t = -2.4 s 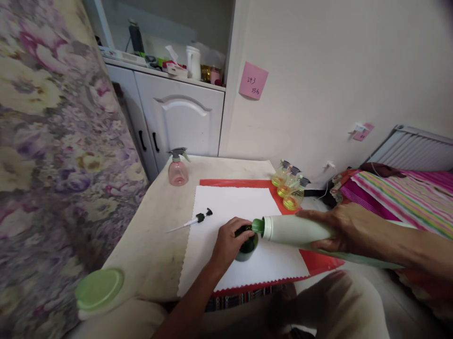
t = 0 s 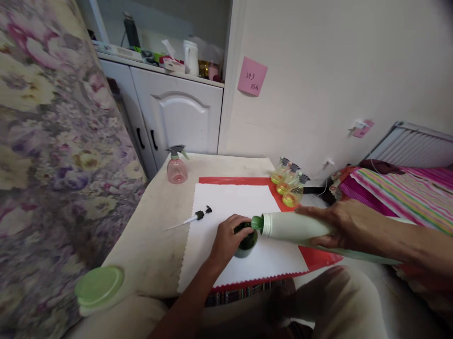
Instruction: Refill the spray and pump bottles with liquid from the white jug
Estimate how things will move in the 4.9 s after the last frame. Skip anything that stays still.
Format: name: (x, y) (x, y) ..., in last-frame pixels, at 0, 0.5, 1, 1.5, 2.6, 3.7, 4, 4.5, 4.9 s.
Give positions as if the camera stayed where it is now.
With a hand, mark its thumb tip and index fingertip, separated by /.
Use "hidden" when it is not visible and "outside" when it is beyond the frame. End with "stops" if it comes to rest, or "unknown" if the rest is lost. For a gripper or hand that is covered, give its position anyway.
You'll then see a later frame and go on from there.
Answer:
white detergent jug: (321, 233) (320, 232) (320, 232) (320, 231) (321, 233) (291, 205) (285, 199) (248, 182) (249, 183)
left hand: (251, 229)/(254, 224) (251, 229)/(254, 224) (251, 229)/(254, 223) (251, 229)/(254, 223) (251, 229)/(255, 224) (249, 227)/(253, 222) (247, 228)/(253, 221) (243, 231)/(247, 222) (241, 230)/(245, 222)

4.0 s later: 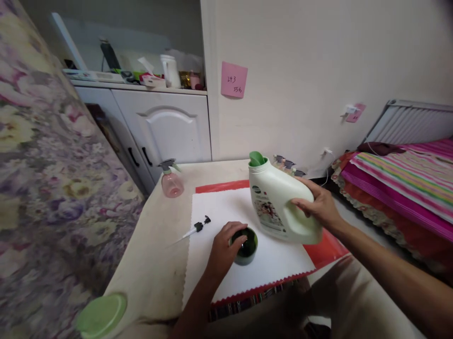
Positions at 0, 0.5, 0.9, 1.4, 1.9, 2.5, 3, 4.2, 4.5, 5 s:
white detergent jug: (279, 202) (243, 188) stops
black pump head with tube: (199, 226) (199, 226) (199, 226) (199, 226) (199, 228) (198, 226) (184, 209) (243, 229) (238, 229) (236, 230)
left hand: (245, 236)/(250, 228) (242, 239)/(245, 229) (240, 239)/(242, 230) (230, 231)/(234, 229) (196, 229)/(200, 223) (197, 232)/(198, 224) (189, 213)/(187, 205) (251, 236)/(247, 224) stops
right hand: (292, 199)/(292, 179) (256, 190)/(261, 175) (266, 198)/(268, 186) (240, 268)/(249, 226) (243, 263)/(251, 230) (240, 265)/(249, 228) (240, 265)/(249, 229) (242, 265)/(249, 227) (241, 266)/(249, 227) (242, 270)/(247, 228)

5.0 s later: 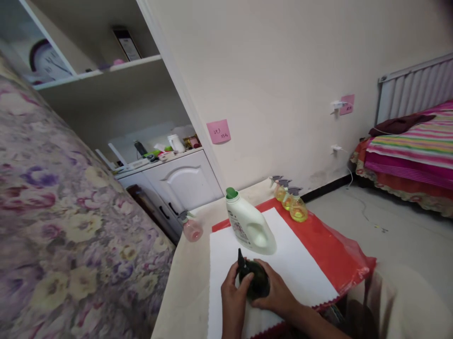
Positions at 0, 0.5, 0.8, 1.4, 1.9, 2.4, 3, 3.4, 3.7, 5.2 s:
dark green round bottle: (256, 282) (274, 286) stops
black pump head with tube: (242, 265) (260, 270) (261, 265) (263, 263) (263, 265) (262, 264) (263, 263) (263, 264) (263, 264) (260, 264)
left hand: (251, 273)/(247, 260) (269, 278)/(260, 263) (270, 273)/(264, 264) (270, 270)/(265, 258) (272, 273)/(266, 261) (271, 273)/(264, 260) (272, 272)/(265, 261) (270, 276)/(263, 260) (271, 272)/(265, 264) (270, 275)/(260, 263)
right hand: (255, 306)/(255, 260) (277, 312)/(267, 264) stops

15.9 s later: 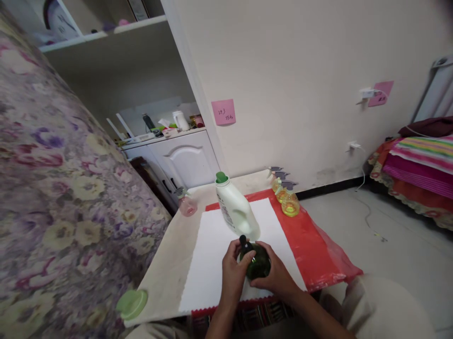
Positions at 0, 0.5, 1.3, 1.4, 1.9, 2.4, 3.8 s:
dark green round bottle: (256, 263) (260, 259) (296, 226) (301, 220) stops
black pump head with tube: (243, 243) (253, 238) (296, 209) (302, 204) stops
left hand: (253, 252)/(248, 241) (259, 248)/(258, 238) (229, 260)/(227, 249) (230, 262)/(228, 252) (229, 263)/(228, 254) stops
right hand: (252, 286)/(257, 243) (255, 281)/(260, 239) (288, 236)/(300, 215) (293, 229)/(308, 211) (292, 224)/(308, 210) (292, 228)/(308, 211) (294, 231)/(305, 212)

